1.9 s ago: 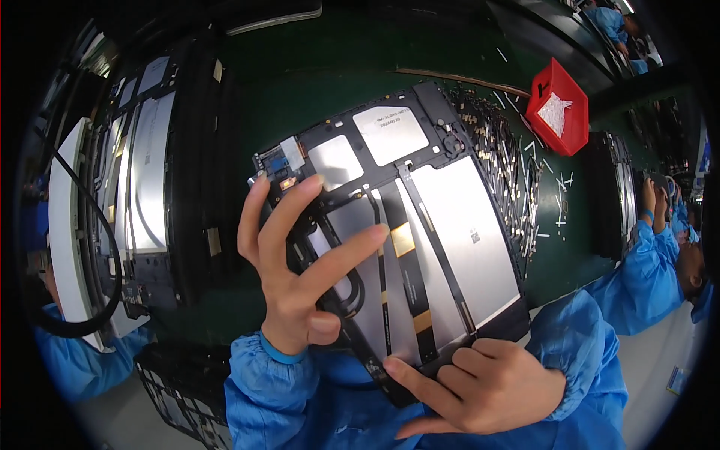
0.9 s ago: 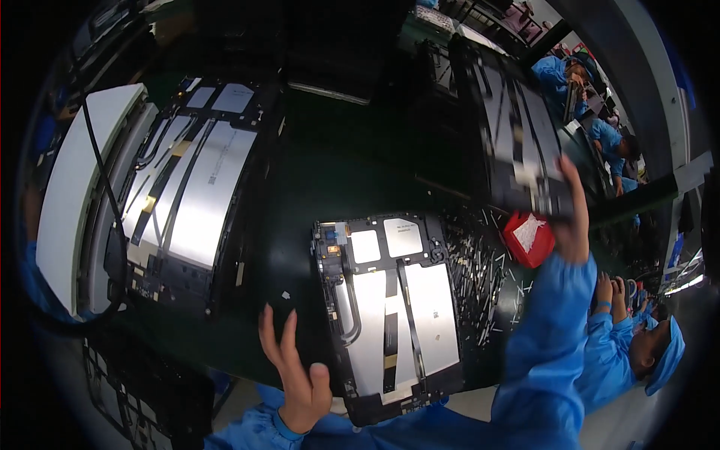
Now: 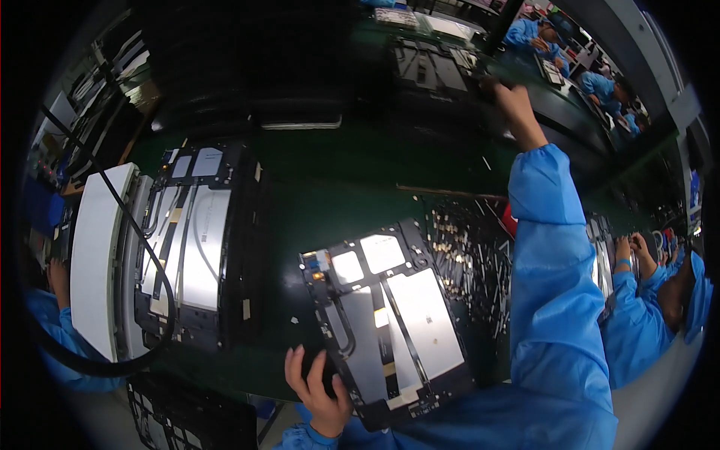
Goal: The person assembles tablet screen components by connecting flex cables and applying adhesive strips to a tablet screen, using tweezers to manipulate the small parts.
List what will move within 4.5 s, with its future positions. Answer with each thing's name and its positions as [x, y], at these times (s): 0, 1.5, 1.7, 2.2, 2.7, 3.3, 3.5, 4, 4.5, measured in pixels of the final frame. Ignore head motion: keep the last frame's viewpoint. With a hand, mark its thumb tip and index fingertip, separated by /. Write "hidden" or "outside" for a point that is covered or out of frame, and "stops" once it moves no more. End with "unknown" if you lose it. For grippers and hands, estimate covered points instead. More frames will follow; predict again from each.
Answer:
tablet screen assembly, black frame with silver back: [382, 318] [362, 310] [365, 307] [358, 303] [332, 286] [292, 250] [290, 258] [358, 302] [341, 296]
thin black flex cable: hidden [472, 243] [468, 244] [460, 258] [542, 270] [553, 337] [549, 340] [531, 329] [543, 331]
left hand: [334, 374]/[319, 355] [304, 350]/[293, 337] [304, 347]/[293, 333] [303, 351]/[295, 336] [308, 341]/[277, 318] [266, 328]/[261, 309] [266, 334]/[257, 316] [288, 366]/[289, 326] [275, 366]/[285, 331]
right hand: [488, 76]/[486, 82] [467, 254]/[462, 257] [467, 252]/[459, 254] [457, 271]/[457, 264] [521, 302]/[524, 290] [535, 344]/[536, 342] [534, 343]/[533, 343] [516, 329]/[519, 332] [522, 329]/[523, 333]

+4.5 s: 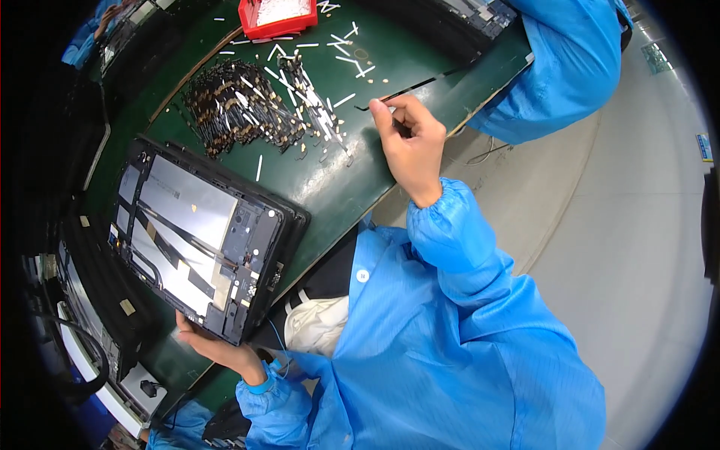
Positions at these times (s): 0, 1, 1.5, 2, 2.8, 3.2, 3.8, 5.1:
tablet screen assembly, black frame with silver back: [189, 236] [161, 244] [162, 241] [172, 235] [178, 232] [179, 229] [159, 236] [159, 236]
thin black flex cable: [411, 89] [200, 227] [189, 233] [187, 246] [195, 251] [215, 358] [211, 355] [180, 344]
white adhesive backing strip: hidden hidden hidden hidden hidden [222, 359] hidden [230, 331]
left hand: [177, 337]/[178, 302] [224, 374]/[216, 330] [213, 338]/[214, 325] [223, 323]/[214, 322] [227, 319]/[212, 320] [220, 344]/[231, 332] [229, 353]/[216, 339] [183, 303]/[176, 305]
right hand: [373, 107]/[383, 111] [204, 267]/[200, 257] [220, 309]/[208, 297] [221, 315]/[208, 303] [225, 315]/[208, 303] [228, 343]/[208, 323] [217, 349]/[192, 337] [231, 311]/[204, 304]

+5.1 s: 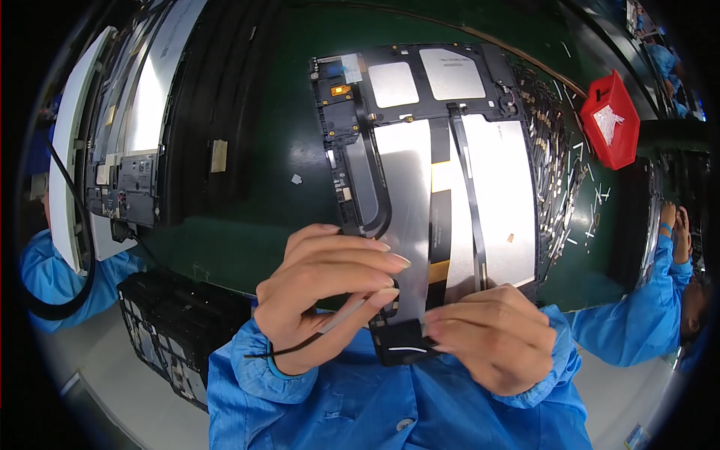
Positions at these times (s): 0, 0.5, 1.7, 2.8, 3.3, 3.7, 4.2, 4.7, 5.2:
tablet screen assembly, black frame with silver back: [428, 182] [428, 182] [425, 181] [427, 182] [426, 185] [448, 191] outside outside hidden
thin black flex cable: [332, 326] [343, 330] [403, 261] [408, 215] [402, 220] [412, 233] hidden hidden hidden
white adhesive backing strip: [407, 350] [407, 350] [407, 350] hidden [410, 350] [419, 360] hidden hidden hidden
left hand: [396, 291]/[376, 279] [401, 292]/[378, 280] [406, 238]/[406, 225] [390, 277]/[397, 195] [338, 311]/[318, 204] [339, 353]/[342, 227] [348, 302]/[346, 236] [361, 276]/[349, 236] [338, 271]/[338, 233]
right hand: [437, 340]/[437, 326] [430, 335]/[421, 312] [419, 341]/[409, 316] [385, 397]/[404, 292] [518, 257]/[545, 207] [542, 274]/[556, 213] unknown

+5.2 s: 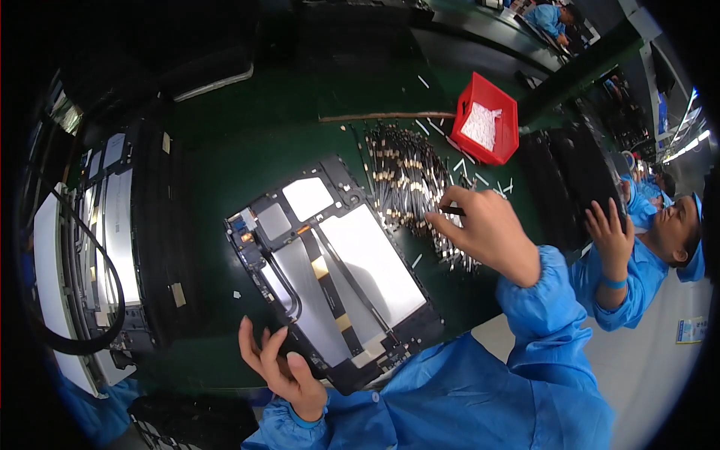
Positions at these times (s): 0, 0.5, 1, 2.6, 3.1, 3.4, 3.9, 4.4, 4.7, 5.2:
thin black flex cable: hidden [456, 222] [429, 303] [374, 319] [367, 306] [343, 287] [334, 292] [310, 414] [326, 392] [369, 426]
white adhesive backing strip: hidden hidden hidden hidden hidden hidden hidden [311, 411] [326, 391] [356, 402]
left hand: [287, 355]/[280, 327] [287, 358]/[275, 336] [427, 365]/[426, 355] [311, 381]/[322, 375] [326, 366]/[312, 360] [319, 365]/[312, 360] [329, 366]/[313, 362] [315, 377]/[309, 369] [332, 401]/[324, 386] [349, 392]/[346, 380]
right hand: [436, 219]/[451, 211] [442, 226]/[444, 238] [420, 348]/[424, 342] [351, 362]/[347, 352] [352, 366]/[348, 354] [350, 365]/[345, 355] [351, 369]/[342, 354] [335, 377]/[328, 359] [339, 409]/[328, 395] [390, 400]/[375, 394]

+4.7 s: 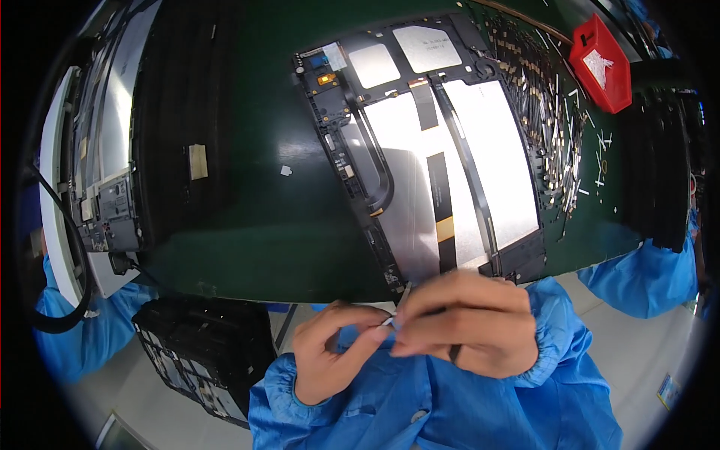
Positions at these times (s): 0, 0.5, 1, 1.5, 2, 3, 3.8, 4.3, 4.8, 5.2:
tablet screen assembly, black frame with silver back: [422, 155] [422, 155] [422, 155] [414, 158] [419, 156] [417, 160] [416, 156] [421, 155] [541, 46] hidden
thin black flex cable: [386, 323] [446, 384] [354, 345] [394, 246] [377, 158] [409, 182] [408, 176] [405, 189] [503, 107] hidden
white adhesive backing strip: [387, 322] [445, 350] hidden hidden hidden hidden hidden hidden hidden hidden
left hand: [384, 333]/[379, 311] [418, 327]/[428, 312] [391, 280]/[375, 283] [389, 240]/[387, 228] [406, 229]/[410, 215] [419, 213]/[398, 176] [384, 194]/[391, 146] [376, 269]/[333, 206] [368, 283]/[335, 201] [353, 251]/[336, 207]
right hand: [405, 353]/[401, 332] [484, 350]/[473, 341] [587, 80]/[576, 57] [439, 297]/[427, 279] [444, 303]/[425, 276] [440, 304]/[422, 279] [410, 360]/[410, 273] [516, 195]/[530, 157] [629, 103]/[612, 65] unknown

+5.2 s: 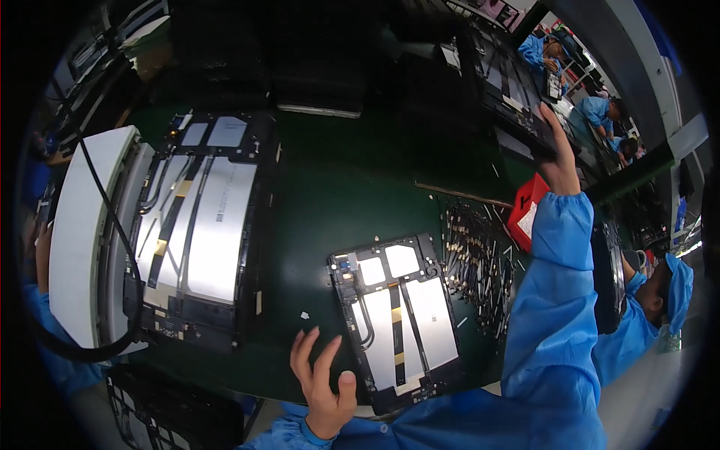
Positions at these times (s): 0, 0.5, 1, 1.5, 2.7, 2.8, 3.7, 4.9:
tablet screen assembly, black frame with silver back: [509, 90] [451, 76] [451, 85] [451, 85] hidden hidden hidden hidden
thin black flex cable: hidden hidden hidden hidden [477, 260] [484, 266] [432, 375] [396, 334]
left hand: [348, 370]/[334, 342] [347, 363]/[340, 345] [346, 364]/[344, 350] [335, 363]/[339, 348] [356, 367]/[354, 354] [360, 370]/[357, 357] [375, 425]/[366, 393] [359, 386]/[355, 376]
right hand: [545, 108]/[534, 107] [486, 94]/[484, 96] [484, 98]/[485, 104] [460, 269]/[475, 269] [480, 261]/[484, 274] [485, 267]/[485, 279] [404, 387]/[403, 380] [390, 388]/[387, 380]

